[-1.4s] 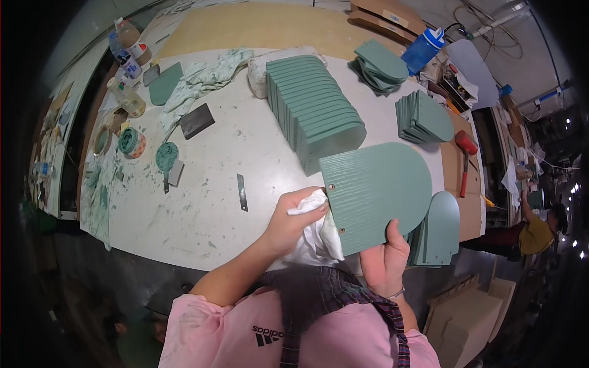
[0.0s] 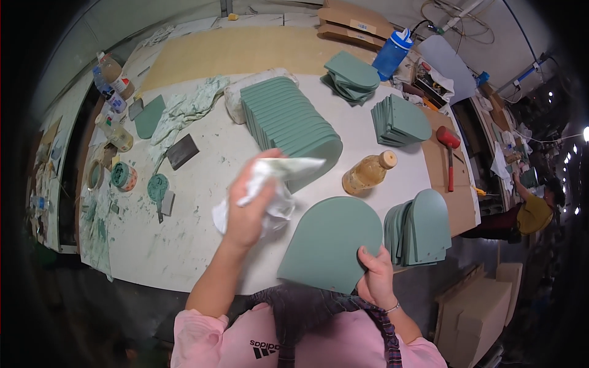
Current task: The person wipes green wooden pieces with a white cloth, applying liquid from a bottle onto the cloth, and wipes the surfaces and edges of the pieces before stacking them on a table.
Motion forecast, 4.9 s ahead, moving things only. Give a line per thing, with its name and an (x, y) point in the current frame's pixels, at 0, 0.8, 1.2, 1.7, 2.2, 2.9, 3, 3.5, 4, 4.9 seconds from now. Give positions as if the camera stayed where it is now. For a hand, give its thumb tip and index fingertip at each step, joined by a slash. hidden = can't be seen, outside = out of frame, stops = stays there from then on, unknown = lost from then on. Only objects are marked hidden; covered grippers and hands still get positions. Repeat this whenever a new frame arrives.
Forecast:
white cloth: (267, 191) (300, 243) (373, 241) (354, 246) (289, 237) (235, 199) (218, 193) (187, 192) stops
green arched wooden piece: (331, 244) (443, 216) (429, 229) (436, 227) stops
small bottle of amber liquid: (367, 174) (367, 174) (367, 174) (367, 174) (374, 152) (385, 140) stops
stack of green arched pieces: (306, 147) (306, 147) (306, 147) (306, 147) (306, 147) (306, 147) (306, 147) (300, 147) (303, 163) (317, 208)
left hand: (282, 184)/(285, 161) (291, 222)/(292, 228) (403, 246)/(400, 212) (337, 245)/(338, 237) (285, 234)/(286, 228) (218, 171)/(205, 165) (204, 171)/(189, 163) (307, 184)/(267, 146) (305, 189)/(267, 161) (278, 144)/(241, 115)
right hand: (361, 249)/(359, 230) (459, 208)/(457, 198) (439, 229)/(440, 224) (373, 175)/(405, 148) (385, 144)/(386, 131) (325, 165)/(331, 127) (328, 163)/(329, 125) (333, 162)/(319, 120) (336, 172)/(326, 132) (306, 126)/(302, 94)

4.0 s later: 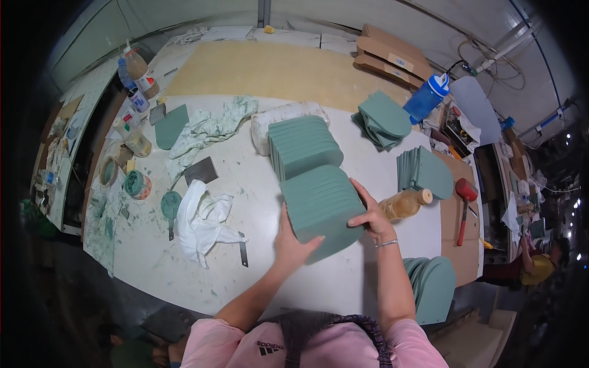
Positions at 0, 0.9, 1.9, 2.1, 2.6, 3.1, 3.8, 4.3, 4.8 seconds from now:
white cloth: (202, 224) (202, 224) (202, 224) (202, 224) (202, 224) (202, 224) (202, 224) (202, 224) (241, 235)
stack of green arched pieces: (323, 212) (328, 255) (328, 255) (328, 255) (328, 255) (323, 255) (304, 230) (293, 230) (293, 230)
stack of green arched pieces: (305, 147) (305, 150) (330, 203) (339, 248) (334, 248) (332, 251) (337, 237) (331, 246) (331, 246)
green arched wooden piece: (313, 164) (312, 171) (334, 203) (342, 247) (338, 245) (335, 250) (349, 239) (341, 247) (341, 247)
left hand: (320, 237)/(286, 203) (300, 184)/(266, 148) (307, 206)/(287, 183) (314, 251)/(299, 226) (277, 199)/(279, 205) (305, 206)/(309, 217) (294, 243)/(292, 239) (249, 226)/(245, 214) (237, 225)/(234, 220)
right hand: (353, 227)/(350, 182) (331, 170)/(331, 133) (365, 173)/(355, 175) (370, 221)/(364, 222) (395, 234)/(381, 232) (348, 250)/(330, 240) (382, 223)/(364, 216) (372, 232)/(386, 202) (360, 220)/(376, 186)

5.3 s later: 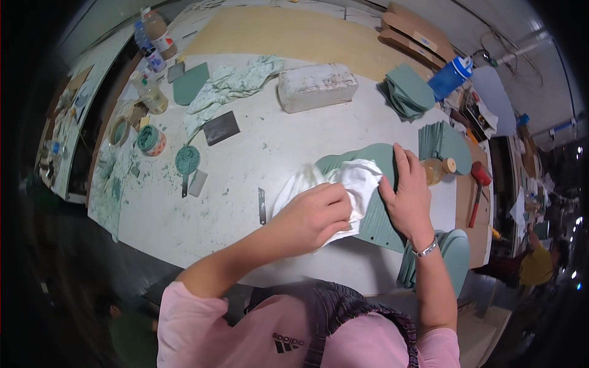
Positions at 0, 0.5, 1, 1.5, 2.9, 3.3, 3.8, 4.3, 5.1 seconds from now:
white cloth: (336, 191) (304, 191) (282, 166) (282, 166) (282, 166) (282, 166) (282, 166) (282, 166) (272, 159)
thin metal blade: (262, 206) (262, 206) (260, 211) hidden (326, 219) (326, 225) (317, 213) (310, 204) (241, 209)
left hand: (350, 219)/(344, 213) (295, 165)/(293, 157) (261, 211)/(255, 204) (255, 208)/(253, 203) (301, 213)/(325, 216) (301, 215)/(318, 216) (298, 219)/(316, 219) (296, 203)/(298, 199) (249, 155)/(245, 162)
right hand: (379, 179)/(398, 146) (374, 176)/(395, 144) (378, 174)/(397, 142) (378, 174)/(397, 144) (378, 176)/(397, 144) (378, 176)/(398, 144) (378, 176)/(398, 144) (380, 177)/(400, 145) (389, 171)/(405, 144)

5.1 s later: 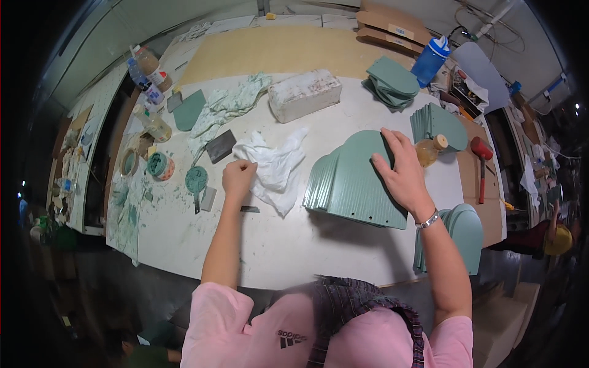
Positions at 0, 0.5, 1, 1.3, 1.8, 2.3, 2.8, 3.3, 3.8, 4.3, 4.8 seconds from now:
white cloth: (274, 166) (310, 155) (367, 117) (368, 122) (367, 126) (354, 115) (322, 159) (311, 173) (313, 172) (318, 158) (315, 162)
small bottle of amber liquid: (429, 150) (419, 155) (406, 130) (413, 135) (418, 136) (411, 149) (423, 157) stops
left hand: (254, 166)/(251, 173) (298, 134)/(303, 123) (358, 114)/(363, 107) (363, 121)/(369, 115) (363, 125)/(369, 119) (339, 102)/(345, 93) (309, 205)/(330, 193) (304, 209)/(322, 206) (302, 200)/(318, 190) (322, 183)/(329, 175) (328, 197)/(332, 189)
right hand: (378, 156)/(389, 129) (415, 159)/(439, 157) (403, 144)/(412, 127) (402, 139)/(403, 122) (404, 141)/(403, 124) (397, 154)/(415, 141) (421, 166)/(441, 156) (367, 165)/(392, 136) stops

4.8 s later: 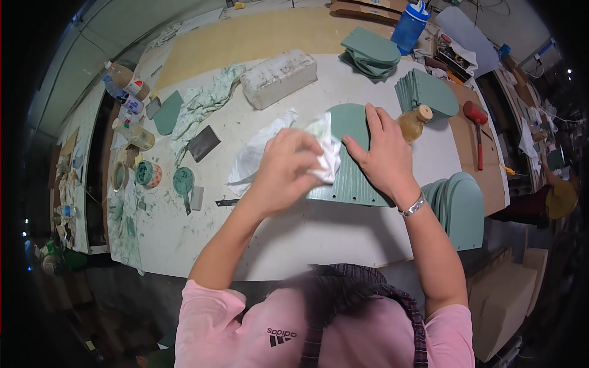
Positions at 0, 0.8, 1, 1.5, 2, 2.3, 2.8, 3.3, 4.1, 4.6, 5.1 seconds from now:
white cloth: (290, 147) (304, 148) (250, 128) (299, 128) (325, 161) (306, 157) (284, 190) (257, 210) stops
green arched wooden piece: (352, 157) (352, 157) (351, 156) (361, 164) (384, 193) (368, 233) (356, 252) (346, 262) (354, 252) (337, 253) (352, 255)
folded gray sandpaper: (197, 198) (197, 198) (197, 198) (197, 198) (197, 198) (197, 198) (197, 198) (197, 198) (197, 199) (203, 190) (403, 251)
left hand: (310, 181)/(313, 172) (358, 177)/(372, 169) (326, 108)/(333, 100) (319, 93)/(326, 84) (363, 193)/(393, 168) (309, 159)/(324, 137) (287, 203)/(291, 187) (322, 221)/(326, 228) (193, 203)/(190, 201) (205, 200)/(197, 192) (382, 261)/(393, 242)
right hand: (348, 141)/(373, 108) (384, 187)/(395, 164) (380, 187)/(392, 164) (394, 180)/(399, 163) (396, 201)/(410, 193) (395, 249)/(408, 236) (389, 259)/(400, 247) (382, 255)/(386, 242) (394, 221)/(396, 227) (374, 230)/(375, 227) (385, 259)/(383, 241)

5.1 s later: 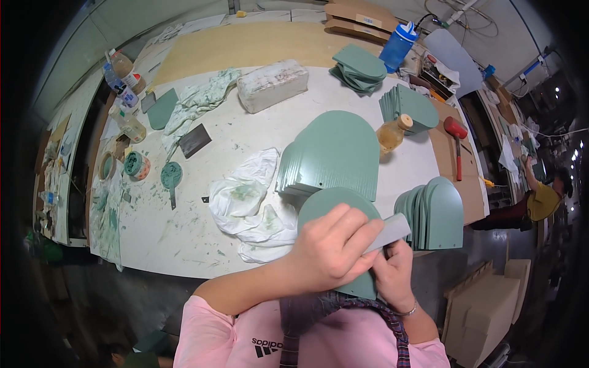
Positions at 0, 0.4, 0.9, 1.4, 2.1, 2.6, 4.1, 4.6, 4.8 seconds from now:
white cloth: (250, 207) (250, 207) (250, 207) (250, 207) (250, 207) (250, 207) (250, 207) (289, 203) (391, 222)
green arched wooden piece: (339, 239) (352, 249) (352, 241) (357, 244) (410, 255) (408, 247) (395, 249) (393, 248) hidden
folded gray sandpaper: (388, 232) (376, 228) (315, 187) (338, 191) (299, 198) (346, 205) (189, 178) (210, 180) (210, 180)
left hand: (368, 246)/(378, 223) (361, 233)/(365, 214) (317, 201)/(309, 187) (332, 202)/(321, 192) (295, 211)/(290, 196) (332, 222)/(330, 199) (194, 181)/(181, 172) (280, 223)/(284, 213) (386, 287)/(399, 280)
right hand: (370, 246)/(367, 230) (362, 258)/(369, 255) (373, 265)/(380, 257) (378, 262)/(384, 261) (410, 238)/(385, 235) (395, 237)/(371, 248) (386, 244)/(360, 253) (373, 248)/(357, 251) (374, 251)/(356, 258)

